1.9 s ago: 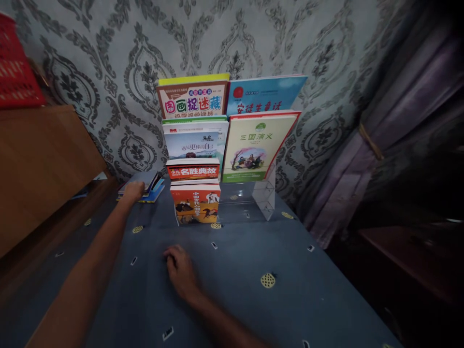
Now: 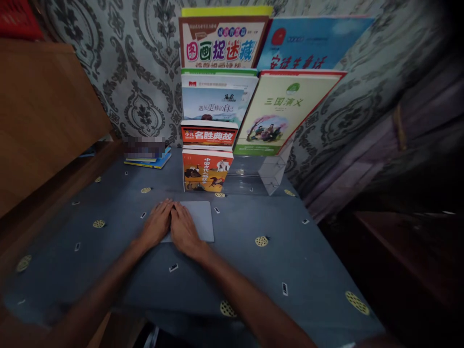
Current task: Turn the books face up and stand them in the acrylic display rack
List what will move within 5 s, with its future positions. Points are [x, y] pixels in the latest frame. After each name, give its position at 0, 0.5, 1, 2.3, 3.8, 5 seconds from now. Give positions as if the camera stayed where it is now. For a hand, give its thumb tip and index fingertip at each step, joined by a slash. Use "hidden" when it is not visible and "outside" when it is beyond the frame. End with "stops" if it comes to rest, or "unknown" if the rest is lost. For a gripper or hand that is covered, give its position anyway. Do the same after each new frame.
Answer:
gray-blue notebook: [187, 221] [185, 222] [183, 221] [185, 250] [186, 227] [197, 241]
left hand: [168, 213]/[176, 203] [174, 215]/[179, 204] [173, 212]/[175, 200] [177, 283]/[179, 242] [178, 219]/[183, 211] [177, 242]/[173, 246]
right hand: [173, 221]/[167, 206] [193, 214]/[196, 199] [194, 214]/[198, 200] [196, 282]/[191, 253] [199, 219]/[196, 208] [214, 213]/[206, 209]

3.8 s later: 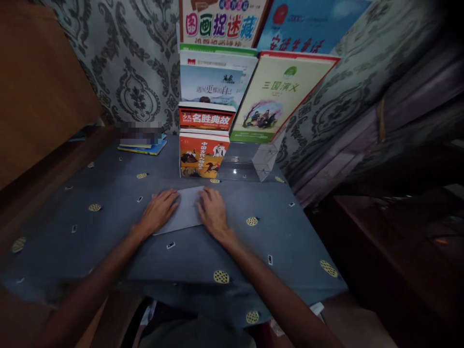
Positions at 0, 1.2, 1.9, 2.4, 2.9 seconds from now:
gray-blue notebook: [182, 210] [192, 222] [192, 221] [192, 218] [190, 218]
left hand: [174, 202]/[179, 195] [174, 222]/[170, 227] [192, 228]/[196, 208] [208, 247]/[217, 232] [203, 247]/[202, 257]
right hand: [194, 202]/[192, 192] [209, 196]/[201, 194] [208, 195]/[200, 192] [210, 195]/[200, 194] [197, 217]/[197, 204]

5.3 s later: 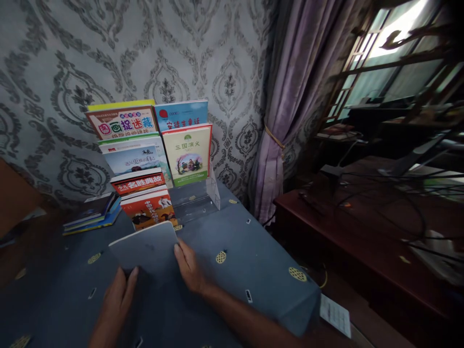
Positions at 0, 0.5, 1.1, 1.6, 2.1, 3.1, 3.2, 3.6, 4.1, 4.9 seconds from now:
gray-blue notebook: [150, 254] [156, 251] [196, 207] [200, 164] [197, 171] [198, 176] stops
left hand: [139, 269]/[135, 269] [145, 265]/[142, 258] [184, 219]/[181, 210] [188, 174]/[175, 163] [185, 181]/[181, 175] [186, 188]/[179, 180] [187, 187]/[179, 178] [187, 189]/[186, 183] stops
right hand: [175, 244]/[162, 243] [181, 242]/[172, 244] [211, 203]/[207, 197] [214, 166]/[212, 155] [210, 172]/[207, 163] [213, 176]/[210, 166] [213, 175]/[211, 164] [214, 175]/[208, 169] [212, 178]/[208, 173] [212, 177]/[208, 174]

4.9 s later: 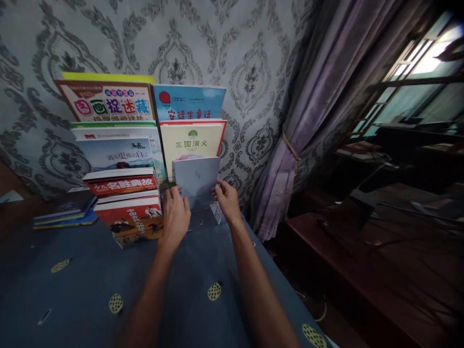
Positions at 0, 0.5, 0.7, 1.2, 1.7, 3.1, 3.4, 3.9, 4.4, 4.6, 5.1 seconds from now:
gray-blue notebook: [196, 181] [198, 181] [217, 187] [193, 189] [195, 181] [203, 187] [200, 184] [197, 180] stops
left hand: [183, 197]/[183, 189] [187, 196]/[187, 185] [202, 197]/[209, 188] [180, 194]/[167, 172] [176, 192]/[179, 188] [182, 196]/[176, 182] [181, 191]/[174, 176] [186, 197]/[186, 183] [185, 197]/[185, 185] [183, 197]/[184, 184] [177, 201]/[181, 185]
right hand: [215, 185]/[211, 181] [222, 182]/[221, 173] [226, 179]/[224, 176] [210, 184]/[208, 184] [214, 181]/[212, 184] [222, 183]/[221, 174] [220, 182]/[223, 174] [216, 184]/[212, 182] [215, 183]/[213, 178] [214, 182]/[210, 179] [219, 179]/[212, 174]

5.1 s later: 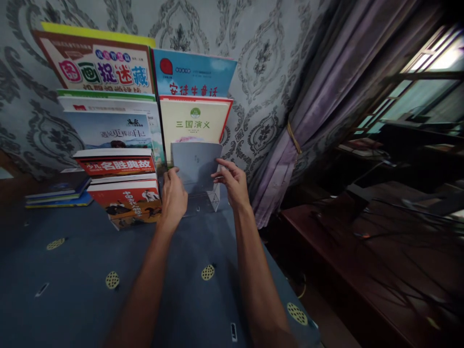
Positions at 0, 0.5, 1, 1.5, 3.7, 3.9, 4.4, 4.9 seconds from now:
gray-blue notebook: [196, 167] [195, 168] [196, 168] [196, 167] [197, 173] [200, 173] [196, 176] [196, 178]
left hand: [176, 185]/[180, 169] [177, 183]/[180, 169] [185, 182]/[185, 171] [188, 183]/[186, 171] [231, 321]/[251, 299] [194, 181]/[199, 162] [168, 170]/[160, 145] [170, 171]/[162, 147]
right hand: [220, 165]/[213, 160] [220, 166]/[213, 163] [221, 167]/[215, 165] [220, 167]/[214, 165] [220, 175]/[213, 173] [222, 175]/[214, 173] [225, 177]/[216, 175] [226, 177]/[218, 177]

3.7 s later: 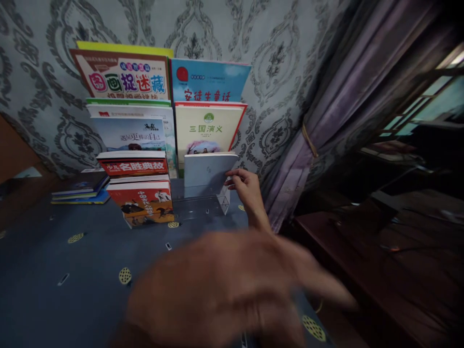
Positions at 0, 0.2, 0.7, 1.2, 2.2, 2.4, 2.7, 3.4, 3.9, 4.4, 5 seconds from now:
left hand: [244, 325]/[264, 305] [208, 183]/[212, 164] [183, 172]/[176, 148] [185, 173]/[178, 150] [192, 179]/[197, 166] [193, 179]/[197, 167] [191, 189]/[196, 181] [84, 207]/[86, 200] [94, 188]/[86, 187] stops
right hand: [232, 178]/[224, 176] [233, 178]/[225, 176] [236, 180]/[227, 178] [237, 181]/[229, 180] [242, 162]/[234, 172] [241, 163]/[234, 172] [246, 159]/[239, 166] [112, 306]/[111, 310] [109, 307]/[110, 312] [109, 306]/[109, 313] [107, 309]/[108, 316]

